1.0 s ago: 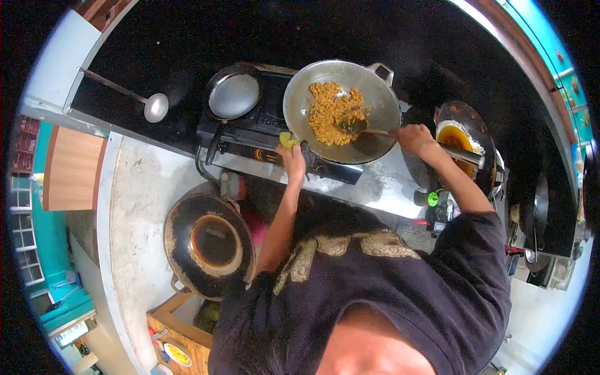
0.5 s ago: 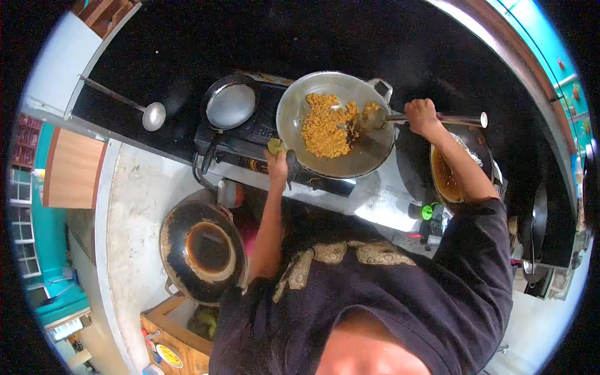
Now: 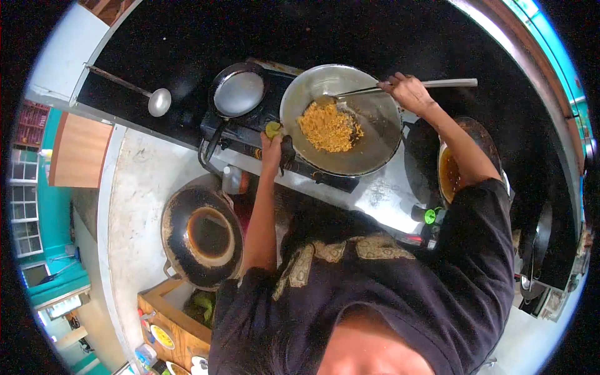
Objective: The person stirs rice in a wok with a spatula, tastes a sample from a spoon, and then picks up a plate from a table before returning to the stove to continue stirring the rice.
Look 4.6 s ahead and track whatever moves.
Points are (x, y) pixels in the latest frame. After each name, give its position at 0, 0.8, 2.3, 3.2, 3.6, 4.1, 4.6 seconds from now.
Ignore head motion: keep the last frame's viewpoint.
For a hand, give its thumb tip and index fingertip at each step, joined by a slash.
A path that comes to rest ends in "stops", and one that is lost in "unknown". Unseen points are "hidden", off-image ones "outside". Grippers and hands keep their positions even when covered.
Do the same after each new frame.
long-handled metal spatula: (382, 88) (358, 147) (370, 142) (384, 154) (380, 150) (383, 106) (376, 88)
right hand: (392, 89)/(391, 87) (366, 153)/(370, 152) (379, 149)/(382, 149) (394, 162)/(395, 162) (390, 155)/(391, 155) (392, 109)/(395, 106) (388, 89)/(389, 88)

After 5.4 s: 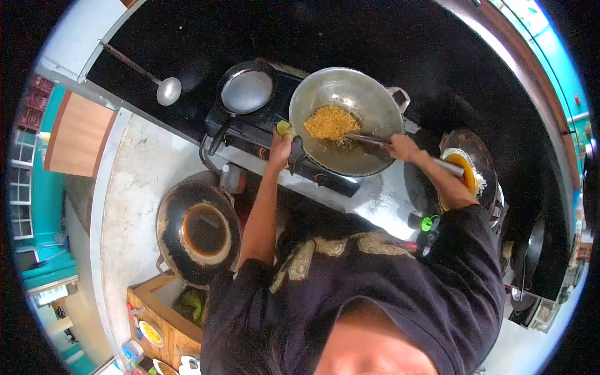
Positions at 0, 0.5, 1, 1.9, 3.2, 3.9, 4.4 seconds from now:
long-handled metal spatula: (380, 142) (391, 138) (374, 161) (390, 158) (370, 159) (376, 179) (377, 164)
right hand: (384, 146)/(390, 142) (400, 142)/(397, 153) (377, 163)/(382, 164) (394, 162)/(399, 163) (375, 162)/(368, 171) (392, 189)/(381, 198) (387, 174)/(380, 184)

